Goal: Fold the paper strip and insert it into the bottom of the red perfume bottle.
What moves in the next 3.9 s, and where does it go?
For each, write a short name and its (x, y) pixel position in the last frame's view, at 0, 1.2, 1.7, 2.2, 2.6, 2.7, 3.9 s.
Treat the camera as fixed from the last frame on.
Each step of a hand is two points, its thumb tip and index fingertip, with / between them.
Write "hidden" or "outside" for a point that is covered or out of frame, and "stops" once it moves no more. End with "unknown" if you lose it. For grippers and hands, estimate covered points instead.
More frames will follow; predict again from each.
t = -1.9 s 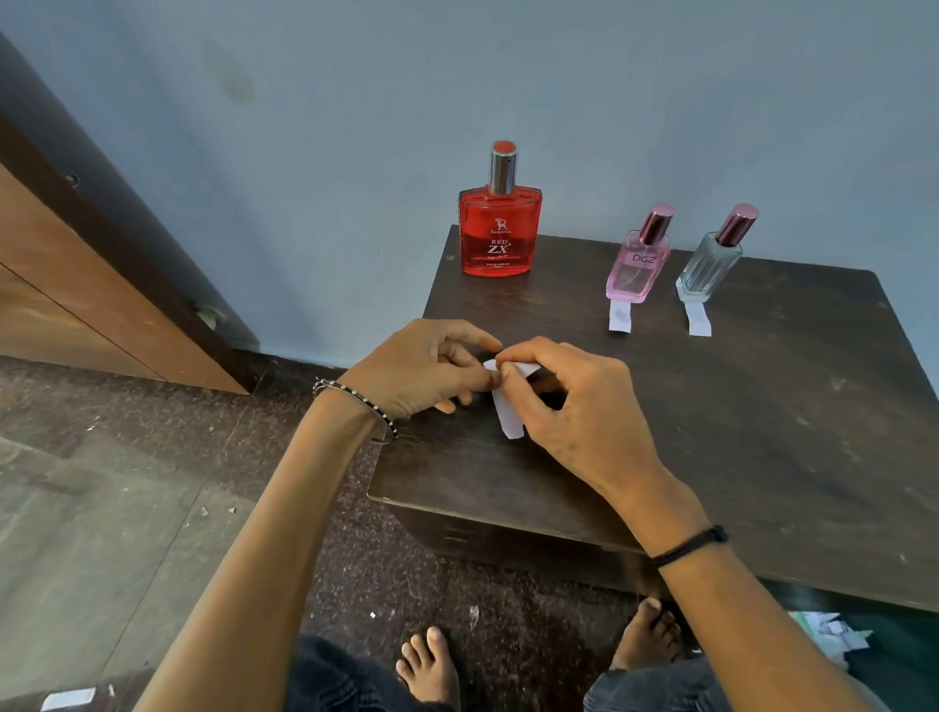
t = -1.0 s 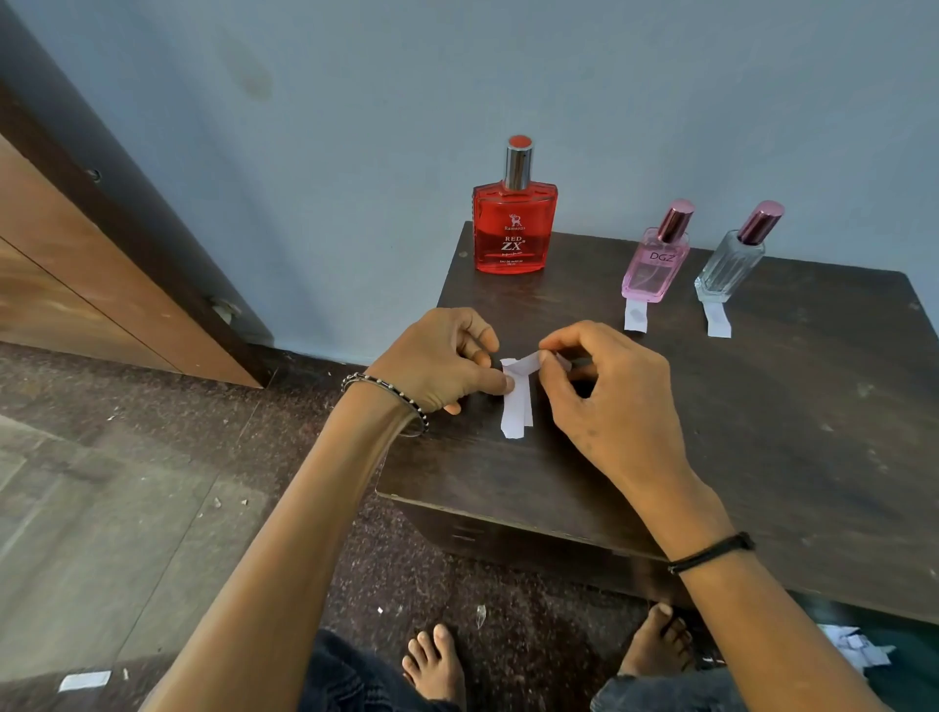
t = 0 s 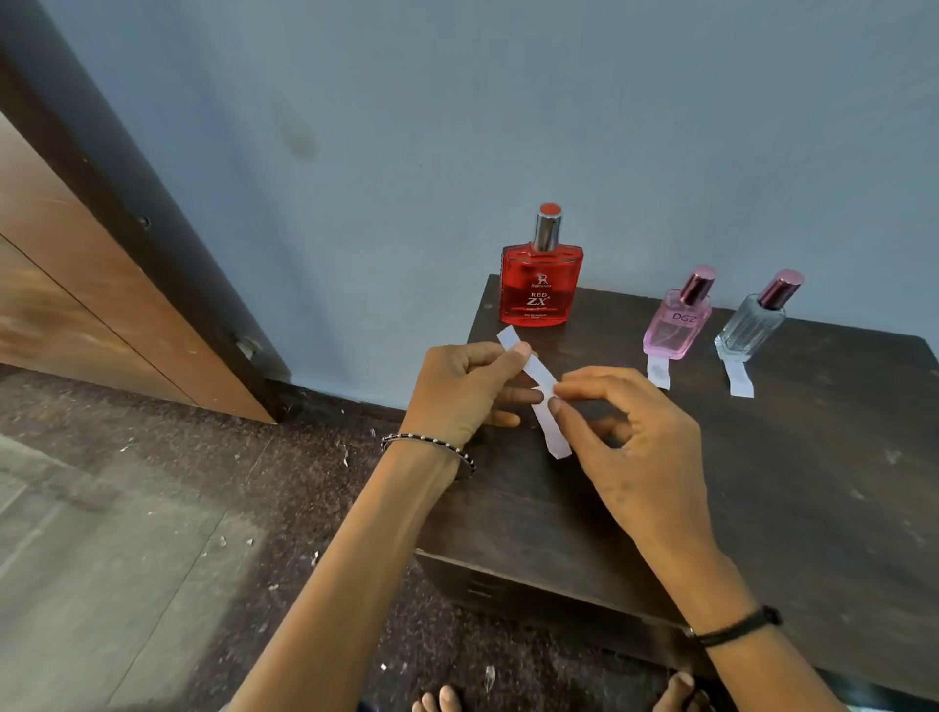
red perfume bottle: (538, 285) (555, 303) (664, 429) (676, 457) (679, 442) (678, 441) (699, 454)
silver perfume cap with red top: (547, 228) (557, 244) (677, 326) (668, 359) (678, 355) (674, 355) (600, 330)
white paper strip: (528, 361) (503, 362) (573, 367) hidden hidden hidden (599, 357)
left hand: (527, 345)/(533, 364) (486, 335)/(496, 337) (568, 349)/(587, 349) (658, 323)/(641, 373) (675, 316)/(654, 377) (668, 316)/(655, 366) (590, 291)/(595, 328)
right hand: (558, 405)/(558, 383) (528, 302)/(581, 280) (658, 402)/(667, 361) (667, 418)/(664, 379) (666, 407)/(679, 387) (654, 408)/(683, 391) (682, 409)/(668, 380)

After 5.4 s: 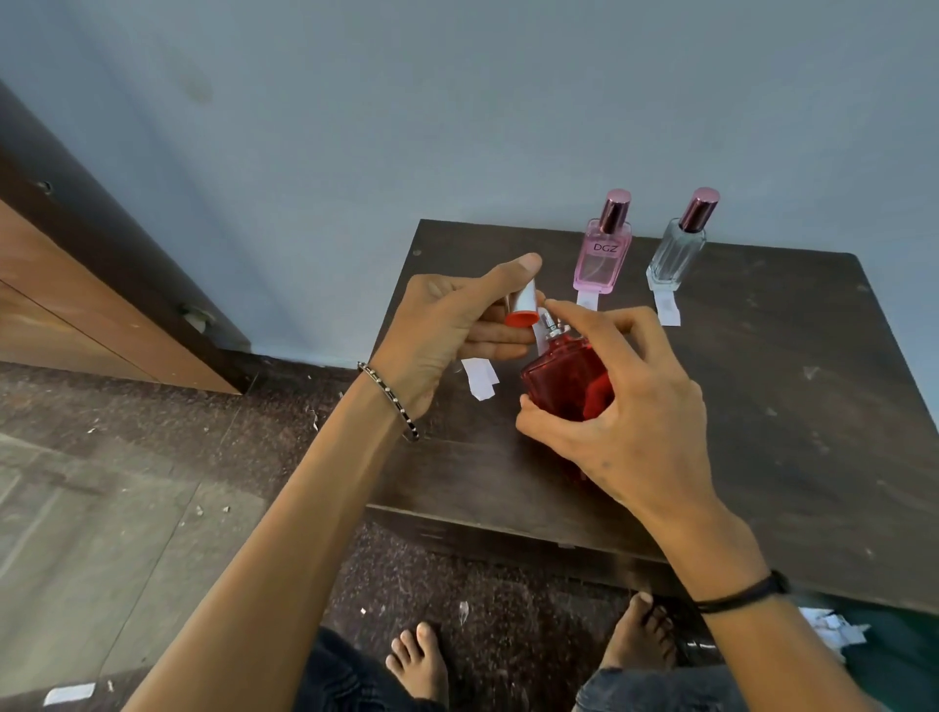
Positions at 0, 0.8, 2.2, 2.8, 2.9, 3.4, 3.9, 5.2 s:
red perfume bottle: (569, 382) (569, 377) (622, 356) (566, 365) (563, 364) (570, 354) (586, 356) (917, 364)
silver perfume cap with red top: (521, 301) (515, 302) (498, 277) (529, 273) (528, 272) (536, 267) (552, 260) outside
white paper strip: (538, 332) (541, 326) (529, 300) (553, 287) (550, 284) hidden hidden (752, 349)
left hand: (532, 266)/(532, 305) (531, 271)/(536, 311) (501, 245)/(518, 281) (525, 246)/(525, 301) (525, 243)/(528, 295) (536, 247)/(542, 295) (531, 230)/(544, 290) (753, 351)/(729, 308)
right hand: (520, 402)/(561, 298) (511, 404)/(559, 296) (596, 339)/(588, 313) (538, 369)/(570, 314) (537, 372)/(588, 309) (549, 345)/(618, 283) (567, 353)/(622, 293) (921, 337)/outside

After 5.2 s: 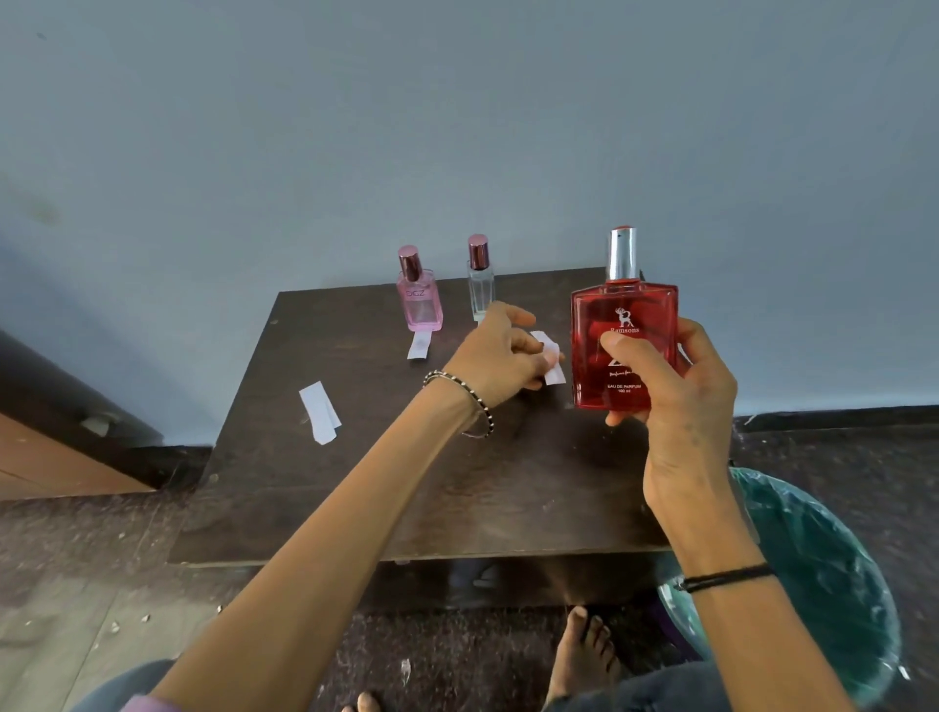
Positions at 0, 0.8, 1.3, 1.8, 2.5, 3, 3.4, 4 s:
red perfume bottle: (624, 346) (633, 341) (616, 339) (608, 297) (556, 276) stops
silver perfume cap with red top: (622, 252) (637, 247) (618, 250) (616, 219) (562, 220) stops
white paper strip: (550, 357) (558, 338) (556, 330) stops
left hand: (549, 358)/(531, 326) (559, 324)/(557, 313) (548, 328)/(543, 331) (551, 330)/(541, 323) (545, 323)/(544, 325) (520, 353)/(532, 345) (465, 392)/(477, 374) (210, 453)/(238, 408)
right hand: (615, 326)/(645, 306) (620, 324)/(653, 305) (603, 326)/(640, 300) (588, 290)/(620, 259) (541, 289)/(565, 250) (582, 354)/(618, 303) (475, 410)/(495, 362) (301, 460)/(311, 396)

